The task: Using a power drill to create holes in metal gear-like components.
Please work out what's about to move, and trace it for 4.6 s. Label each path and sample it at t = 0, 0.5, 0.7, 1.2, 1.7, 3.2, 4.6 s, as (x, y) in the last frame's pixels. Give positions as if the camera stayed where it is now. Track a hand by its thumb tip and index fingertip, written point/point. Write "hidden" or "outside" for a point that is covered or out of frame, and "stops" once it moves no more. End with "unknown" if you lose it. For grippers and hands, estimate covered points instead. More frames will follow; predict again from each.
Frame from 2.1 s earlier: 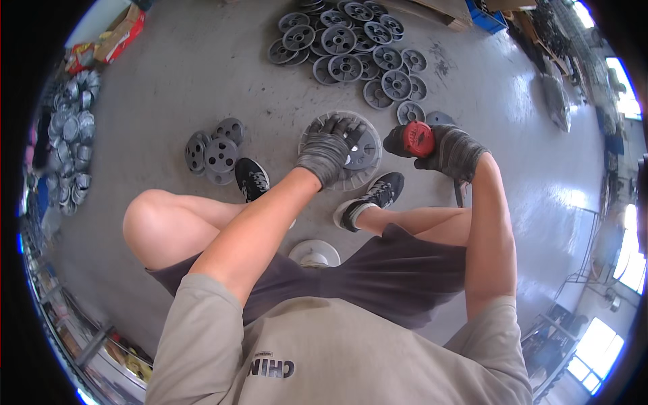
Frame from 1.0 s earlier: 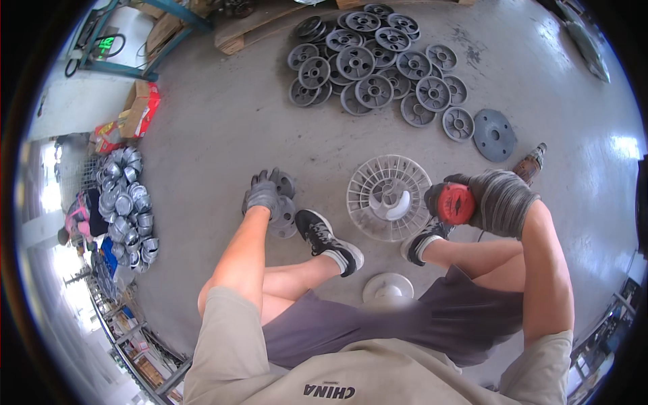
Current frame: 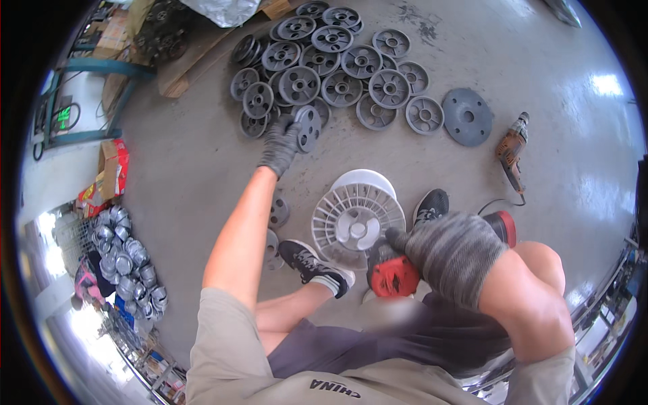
red and black cordless drill: (393, 271) (406, 219) (413, 203) (403, 201) (405, 206) (410, 211) (419, 196)
gray metal wheel with holes: (306, 129) (345, 219) (355, 214) (357, 220) (361, 214) (366, 208) (371, 208)
left hand: (302, 126)/(302, 111) (314, 211)/(321, 203) (327, 211)/(329, 200) (350, 233)/(324, 199) (371, 237)/(336, 190) (377, 231)/(338, 189) (381, 229)/(343, 189)
right hand: (425, 253)/(400, 232) (433, 249)/(430, 223) (435, 239)/(432, 211) (430, 235)/(428, 206) (427, 237)/(422, 215) (423, 237)/(423, 221) (435, 218)/(432, 199)

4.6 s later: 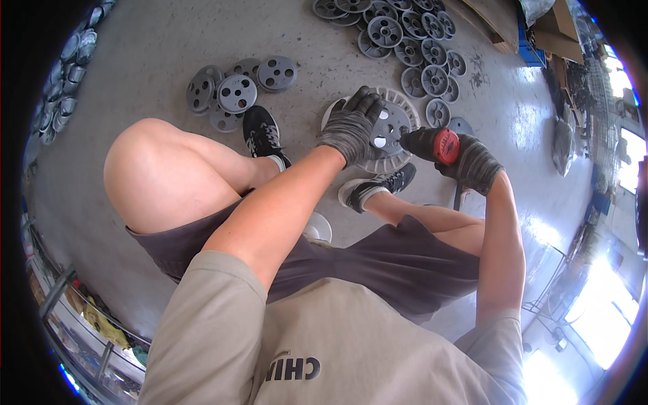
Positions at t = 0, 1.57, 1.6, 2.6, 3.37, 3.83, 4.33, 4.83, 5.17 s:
right hand: (439, 166)/(442, 153) (437, 166)/(438, 152) (437, 166)/(438, 152) (436, 165)/(436, 150) (432, 167)/(426, 145) stops

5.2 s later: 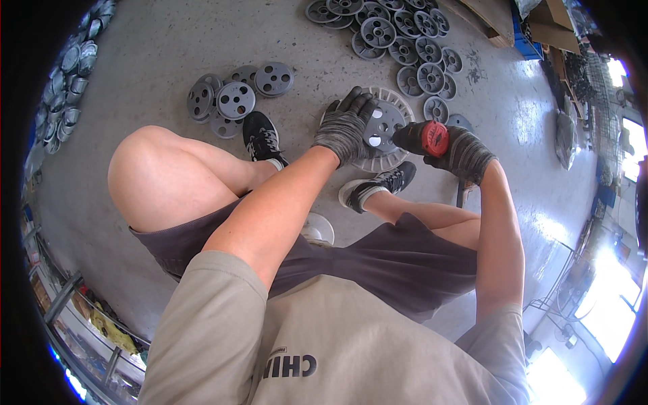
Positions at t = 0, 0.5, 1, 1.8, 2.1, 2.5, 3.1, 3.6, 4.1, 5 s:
red and black cordless drill: (427, 138) (427, 138) (428, 137) (429, 136) (430, 137) (434, 134) (444, 143) (441, 155) (438, 176) (445, 157)
gray metal wheel with holes: (381, 127) (381, 126) (381, 126) (380, 126) (381, 126) (380, 127) (379, 119) (243, 89) (236, 54) (236, 54)
gray metal wheel with holes: (378, 32) (378, 32) (378, 32) (378, 32) (378, 32) (378, 32) (378, 32) (378, 32) (378, 32) (369, 69)
left hand: (375, 153)/(371, 99) (374, 150)/(371, 99) (374, 150)/(371, 99) (373, 149)/(371, 99) (374, 150)/(370, 99) (372, 151)/(370, 99) (379, 144)/(402, 117) (254, 91)/(261, 63) (328, 53)/(337, 43) (356, 49)/(360, 52)
right hand: (429, 161)/(427, 142) (429, 161)/(427, 141) (430, 161)/(427, 140) (430, 161)/(428, 140) (431, 163)/(429, 141) (432, 158)/(432, 137) (450, 171)/(450, 145) (446, 173)/(444, 152) (452, 183)/(445, 155) (462, 178)/(457, 154)

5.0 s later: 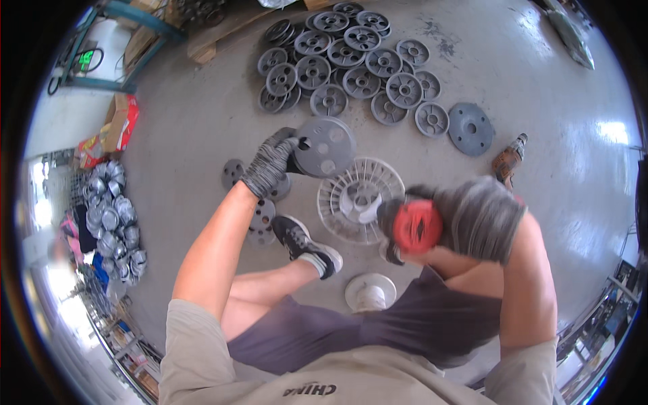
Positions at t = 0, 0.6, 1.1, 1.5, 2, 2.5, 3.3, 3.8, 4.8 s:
red and black cordless drill: (413, 224) (431, 174) (409, 172) (409, 172) (412, 177) (413, 169) (409, 173) (409, 172) (411, 165)
gray metal wheel with holes: (324, 147) (372, 193) (372, 192) (374, 195) (376, 195) stops
left hand: (301, 138)/(309, 134) (356, 196)/(346, 169) (374, 224)/(344, 173) (380, 226)/(348, 173) (385, 224)/(350, 173) (386, 222)/(352, 173) (386, 222)/(352, 173) (386, 221)/(356, 173) (384, 222)/(357, 175)
right hand: (440, 238)/(429, 208) (433, 211)/(430, 180) (419, 205)/(416, 181) (423, 205)/(420, 181) (421, 209)/(411, 183) (422, 199)/(418, 178) (418, 199)/(411, 182) (418, 199)/(407, 174) (423, 190)/(417, 168)

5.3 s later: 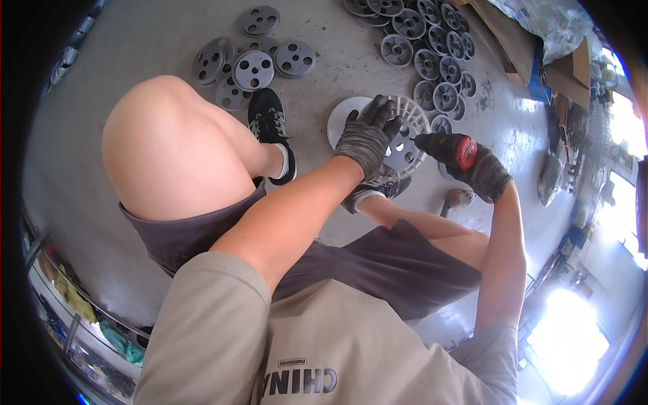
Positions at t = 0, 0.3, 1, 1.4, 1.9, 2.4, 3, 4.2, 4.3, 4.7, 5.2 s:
red and black cordless drill: (455, 151) (458, 154) (455, 155) (456, 154) (454, 154) (456, 154) (456, 155) (453, 162) (450, 164) (448, 169) (449, 172)
right hand: (447, 170)/(448, 147) (450, 171)/(449, 148) (452, 173)/(453, 164) (454, 169)/(451, 158) (454, 170)/(452, 157) (455, 169)/(455, 158) (455, 169)/(455, 155) (442, 184)/(447, 169) (436, 185)/(441, 173) (433, 186)/(439, 177) (433, 189)/(439, 168)

